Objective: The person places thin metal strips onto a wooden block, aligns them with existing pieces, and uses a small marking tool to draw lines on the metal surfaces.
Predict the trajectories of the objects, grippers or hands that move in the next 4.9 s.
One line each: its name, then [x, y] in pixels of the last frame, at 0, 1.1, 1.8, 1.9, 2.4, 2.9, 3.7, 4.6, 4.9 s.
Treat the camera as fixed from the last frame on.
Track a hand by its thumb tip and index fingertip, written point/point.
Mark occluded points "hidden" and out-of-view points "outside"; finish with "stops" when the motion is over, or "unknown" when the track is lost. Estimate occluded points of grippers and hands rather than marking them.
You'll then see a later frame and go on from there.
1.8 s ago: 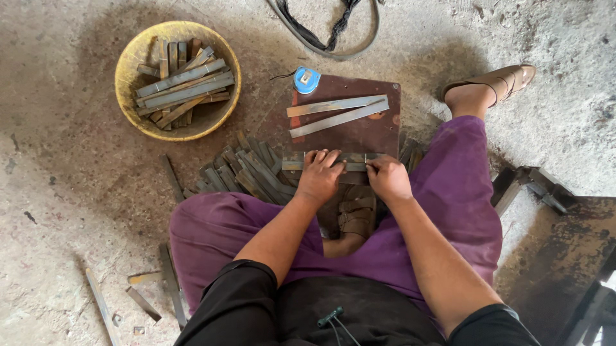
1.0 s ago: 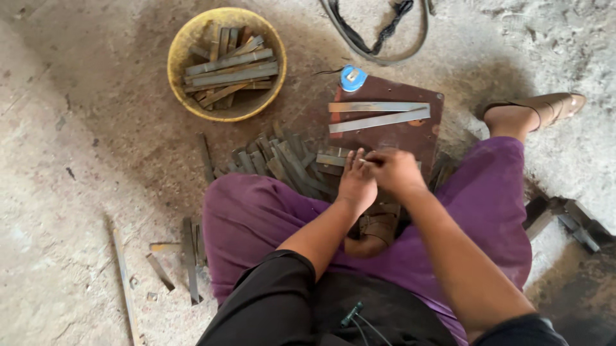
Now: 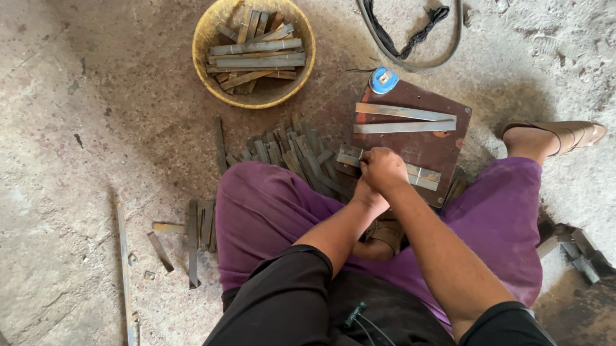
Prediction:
white chalk piece: [362, 161] [454, 183] [451, 181] [452, 181] [463, 178] [445, 181] [443, 177] [453, 171] [433, 167]
grey metal strip: [387, 173] [380, 176] [269, 67] stops
grey metal strip: [404, 127] [404, 127] [412, 124] [409, 124] [402, 174] [392, 172] [385, 171] [392, 161] [393, 160]
left hand: [395, 188]/[393, 174] [387, 188]/[387, 185] [395, 133]/[392, 116] [393, 131]/[390, 116] [386, 181]/[387, 173] [390, 179]/[397, 167] [393, 178]/[399, 170] [398, 168]/[403, 161] [399, 168]/[405, 160]
right hand: [362, 163]/[364, 161] [456, 187]/[455, 184] [453, 184]/[452, 183] [454, 184]/[453, 183] [463, 181]/[462, 180] [447, 182]/[444, 182] [446, 180]/[443, 179] [454, 174]/[452, 172] [435, 170]/[438, 166]

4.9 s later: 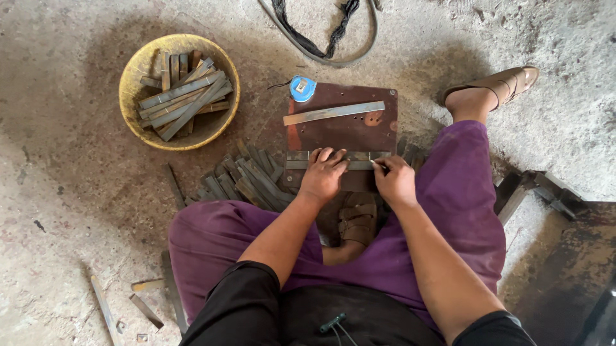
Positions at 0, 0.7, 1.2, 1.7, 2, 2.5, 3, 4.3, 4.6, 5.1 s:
white chalk piece: [373, 162] [376, 165] [378, 168] [314, 157] [315, 165] [316, 179] [400, 159] [407, 158] [402, 162] [398, 158]
grey metal strip: [337, 165] [339, 166] [338, 162] [345, 162] [346, 162] [346, 164] [338, 176] [186, 107] stops
metal strip with rusty end: [334, 112] [334, 112] [334, 112] [334, 112] [334, 112] [334, 112] [334, 112] [337, 169] [339, 165] [338, 163]
left hand: [342, 172]/[347, 163] [343, 173]/[347, 164] [362, 195]/[348, 157] [360, 196]/[353, 173] [360, 197]/[354, 177] [356, 204]/[351, 171] [333, 186]/[334, 184] [333, 177]/[338, 164] [335, 172]/[343, 161] [346, 170]/[348, 155]
right hand: [376, 165]/[378, 161] [381, 180]/[379, 184] [379, 171]/[378, 166] [316, 160]/[317, 156] [316, 161]/[315, 159] [323, 180]/[321, 175] [403, 164]/[402, 161] [409, 162]/[409, 161] [404, 165]/[404, 164] [401, 162]/[400, 159]

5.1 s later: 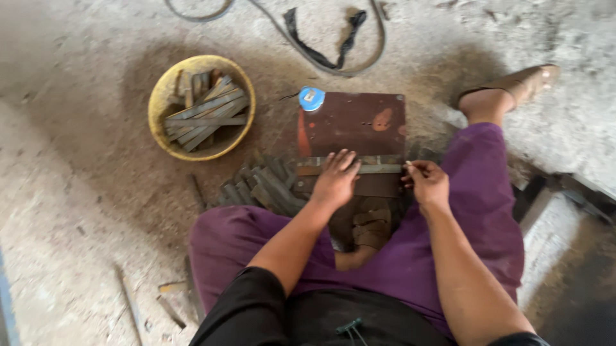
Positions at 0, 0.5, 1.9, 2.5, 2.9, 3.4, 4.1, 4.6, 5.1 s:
white chalk piece: [408, 163] [395, 167] [361, 162] [325, 166] [336, 184] [376, 177] [403, 175] [405, 170] [408, 166]
metal strip with rusty end: [348, 169] [351, 170] [351, 168] [353, 169] [354, 170] [351, 190] [200, 105] stops
left hand: [356, 176]/[358, 161] [358, 175]/[361, 162] [376, 201]/[362, 167] [369, 201]/[365, 184] [369, 202]/[364, 173] [358, 200]/[361, 193] [320, 159]/[314, 146] [267, 174]/[260, 170] [289, 221]/[286, 214]
right hand: [411, 167]/[410, 163] [398, 168]/[402, 165] [372, 167]/[370, 162] [327, 167]/[328, 164] [334, 192]/[332, 188] [383, 183]/[383, 178] [406, 178]/[405, 176] [407, 173]/[406, 171] [411, 174]/[410, 171]

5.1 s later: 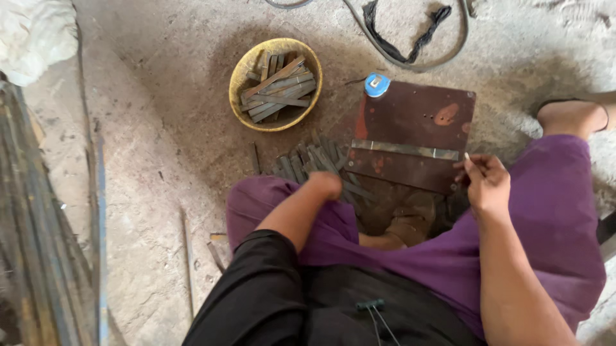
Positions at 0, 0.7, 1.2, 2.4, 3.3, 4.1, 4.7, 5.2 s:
white chalk piece: [467, 157] [458, 176] [444, 167] [438, 175] [440, 173] [451, 165] [450, 163] [449, 161]
bundle of metal strips: hidden hidden hidden [329, 188] [327, 197] [354, 137] [409, 130] [394, 117]
left hand: [335, 199]/[333, 193] [341, 194]/[342, 186] [341, 205]/[357, 191] [331, 203]/[338, 198] [328, 201]/[336, 196] [387, 137]/[375, 138] [411, 135]/[408, 126] [409, 130]/[400, 107]
right hand: [469, 165]/[468, 162] [461, 182]/[458, 175] [447, 172]/[445, 167] [441, 180]/[439, 175] [442, 177]/[439, 172] [453, 169]/[451, 165] [452, 167]/[449, 162] [451, 166]/[447, 161]

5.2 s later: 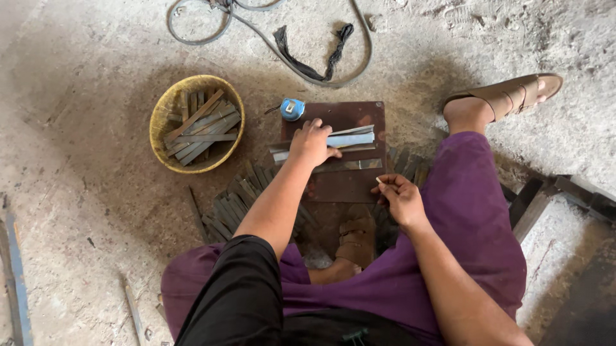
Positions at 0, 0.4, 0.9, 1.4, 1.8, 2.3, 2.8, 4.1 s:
white chalk piece: [379, 181] [380, 184] [379, 181] [398, 208] [399, 220] [417, 232] [413, 223] [407, 179]
bundle of metal strips: [323, 144] [328, 149] [327, 147] [339, 159] stops
left hand: [339, 155]/[328, 134] [329, 146]/[331, 139] [338, 176]/[336, 158] [297, 212]/[291, 195] [337, 188]/[331, 162] [338, 173]/[341, 172] [334, 175]/[338, 168] [342, 185]/[355, 178]
right hand: [382, 185]/[378, 181] [383, 188]/[379, 184] [382, 184]/[378, 180] [397, 211]/[395, 203] [396, 218]/[393, 212] [417, 234]/[419, 223] [416, 226]/[415, 217] [408, 182]/[407, 177]

